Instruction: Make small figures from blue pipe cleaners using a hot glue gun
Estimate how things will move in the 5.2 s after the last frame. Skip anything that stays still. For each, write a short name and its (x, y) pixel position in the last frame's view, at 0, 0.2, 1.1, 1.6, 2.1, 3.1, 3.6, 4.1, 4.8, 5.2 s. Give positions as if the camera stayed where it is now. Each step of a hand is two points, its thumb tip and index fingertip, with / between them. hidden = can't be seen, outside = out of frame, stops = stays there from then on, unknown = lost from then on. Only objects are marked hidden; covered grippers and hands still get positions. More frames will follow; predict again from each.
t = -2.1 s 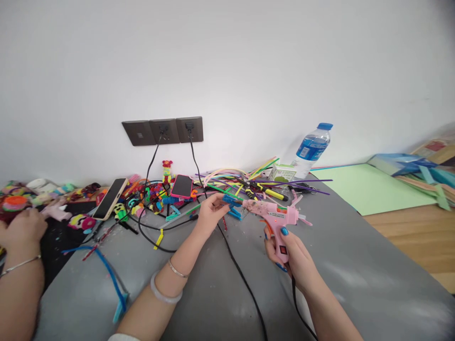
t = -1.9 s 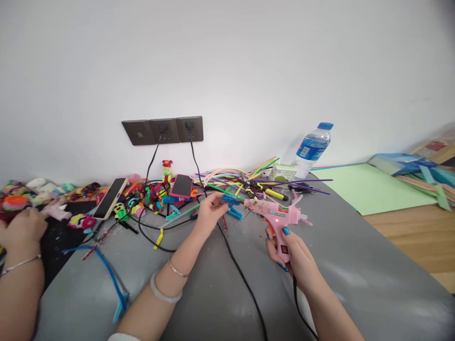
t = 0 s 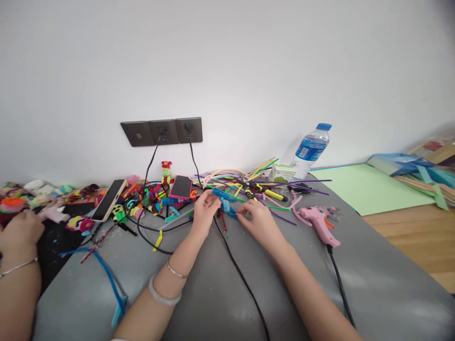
blue pipe cleaner figure: (224, 198) (224, 198) (230, 197) (230, 199) (231, 199) (231, 199) (237, 208) (235, 206) (234, 207) (234, 202)
short blue pipe cleaner piece: (234, 212) (235, 211) (236, 194) (235, 196) (235, 198) (234, 198) hidden hidden hidden hidden
left hand: (224, 198)/(219, 194) (225, 198)/(220, 195) (230, 201)/(226, 199) (232, 203)/(229, 200) (232, 204)/(229, 202) (231, 203)/(230, 200) (235, 210)/(236, 208) (233, 206)/(230, 205) (227, 207)/(229, 209) (217, 195)/(220, 202)
right hand: (242, 213)/(239, 216) (240, 212)/(237, 214) (237, 196)/(236, 199) (234, 198)/(236, 201) (235, 199)/(235, 201) (240, 196)/(237, 193) (239, 203)/(233, 203) (238, 202)/(234, 201) (235, 200)/(233, 201) (238, 197)/(236, 198)

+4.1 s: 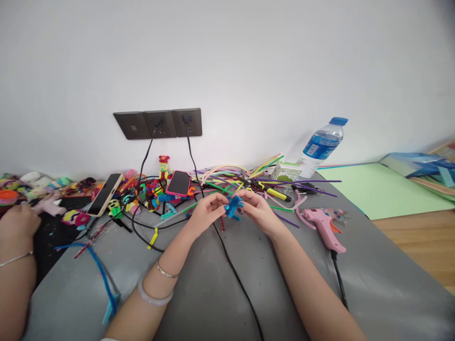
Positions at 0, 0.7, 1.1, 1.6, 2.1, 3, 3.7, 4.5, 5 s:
left hand: (232, 206)/(228, 205) (225, 207)/(227, 209) (215, 194)/(218, 201) (222, 200)/(222, 201) (220, 196)/(219, 202) (218, 196)/(214, 201) (219, 199)/(215, 205) (222, 198)/(222, 204) (228, 210)/(229, 195)
right hand: (237, 202)/(232, 200) (234, 200)/(232, 200) (237, 197)/(235, 197) (240, 195)/(238, 194) stops

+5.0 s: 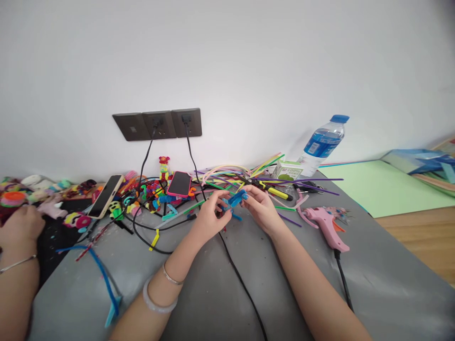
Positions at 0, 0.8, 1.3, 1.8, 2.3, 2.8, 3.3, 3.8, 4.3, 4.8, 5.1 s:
left hand: (229, 211)/(230, 195) (227, 204)/(227, 196) (226, 202)/(226, 196) (225, 200)/(225, 195) (225, 201)/(226, 196) (225, 202)/(227, 196) (230, 205)/(228, 197) stops
right hand: (242, 194)/(241, 193) (241, 199)/(239, 193) stops

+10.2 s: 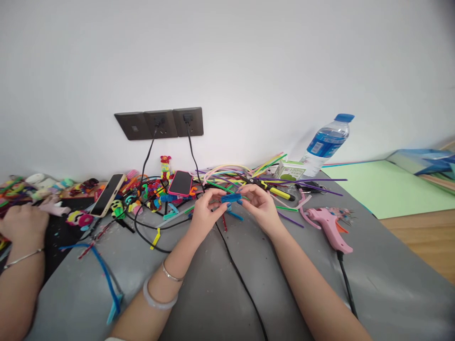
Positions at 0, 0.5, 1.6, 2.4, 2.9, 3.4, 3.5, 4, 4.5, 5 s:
pink hot glue gun: (327, 222) (327, 222) (327, 222) (327, 222) (331, 224) (392, 225) (415, 225) (280, 227) (273, 226) (276, 224)
left hand: (229, 204)/(225, 196) (230, 204)/(227, 194) (232, 207)/(229, 202) (231, 208)/(228, 202) (232, 207)/(230, 200) (228, 205)/(227, 196) (229, 206)/(228, 196) (234, 210)/(234, 201) stops
right hand: (240, 199)/(241, 193) (239, 201)/(240, 198) (239, 206)/(236, 198) (273, 189)/(260, 187) (322, 228)/(341, 229) unknown

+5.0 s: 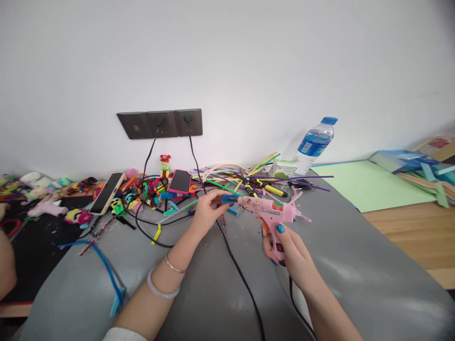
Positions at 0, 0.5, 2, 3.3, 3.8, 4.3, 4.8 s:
pink hot glue gun: (271, 213) (273, 213) (317, 216) stops
short blue pipe cleaner piece: (232, 211) (232, 211) (232, 211) (239, 185) (233, 191) stops
left hand: (232, 203)/(231, 196) (230, 202)/(230, 195) (224, 195)/(222, 189) (226, 194)/(226, 188) stops
right hand: (275, 223)/(264, 238) (278, 224)/(269, 241) (321, 224)/(325, 217) (242, 187)/(243, 190) (235, 192)/(236, 196) stops

